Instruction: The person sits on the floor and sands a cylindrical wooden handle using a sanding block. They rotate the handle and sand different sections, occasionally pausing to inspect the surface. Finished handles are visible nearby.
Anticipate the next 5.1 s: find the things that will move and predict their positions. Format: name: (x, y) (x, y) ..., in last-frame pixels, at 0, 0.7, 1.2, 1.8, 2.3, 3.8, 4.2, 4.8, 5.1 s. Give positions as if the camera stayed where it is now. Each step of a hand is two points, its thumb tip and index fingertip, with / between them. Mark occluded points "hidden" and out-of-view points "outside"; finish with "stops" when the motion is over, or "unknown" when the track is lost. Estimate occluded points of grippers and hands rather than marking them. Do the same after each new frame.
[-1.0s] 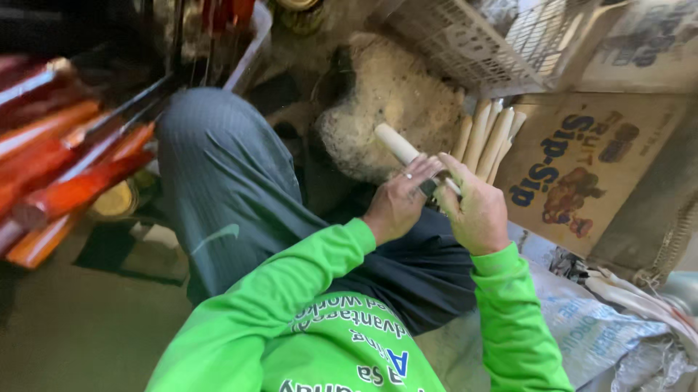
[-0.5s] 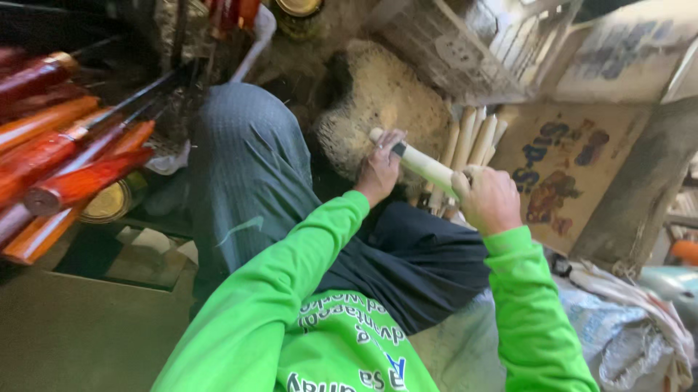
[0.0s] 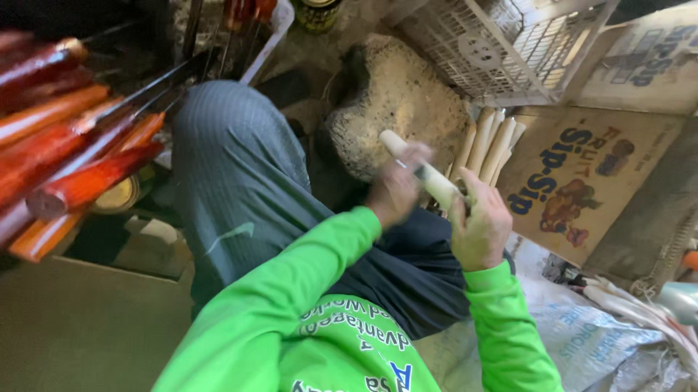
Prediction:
pale wooden tool handle: (423, 172) (417, 173) (417, 178) (407, 193) (401, 193) (395, 186) (392, 192) (388, 194) (385, 191)
small dark sanding block: (413, 170) (425, 197) (408, 174) (401, 163) (396, 158) (390, 145) (399, 186) (386, 184) (390, 203)
left hand: (423, 163)/(437, 145) (414, 181)/(432, 164) (416, 181)/(431, 159) (409, 165)/(415, 138) (404, 166)/(409, 137) (400, 142)/(408, 112) (404, 180)/(413, 155) (393, 176)/(400, 152) (392, 182)/(404, 158)
right hand: (459, 196)/(463, 170) (444, 215)/(447, 184) (444, 220)/(447, 189) (414, 246)/(426, 213) (405, 247)/(420, 216) (400, 243)/(419, 212) (395, 242)/(405, 213) (388, 247)/(404, 212) (385, 248)/(404, 212)

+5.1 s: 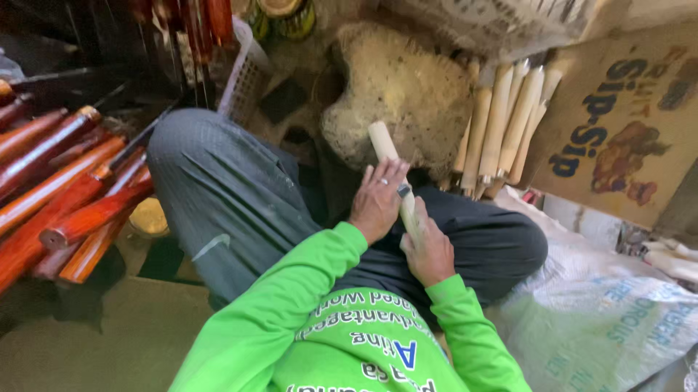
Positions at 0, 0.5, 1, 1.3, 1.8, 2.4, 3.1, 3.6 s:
small dark sanding block: (399, 191) (392, 168) (388, 143) (393, 177) (381, 136) (401, 195) (404, 183) (401, 178)
left hand: (398, 169)/(406, 142) (399, 168)/(402, 140) (398, 151)/(399, 120) (398, 169)/(407, 140) (396, 129)/(397, 103) (407, 183)/(413, 159) (408, 172)/(419, 146) (404, 177)/(414, 153)

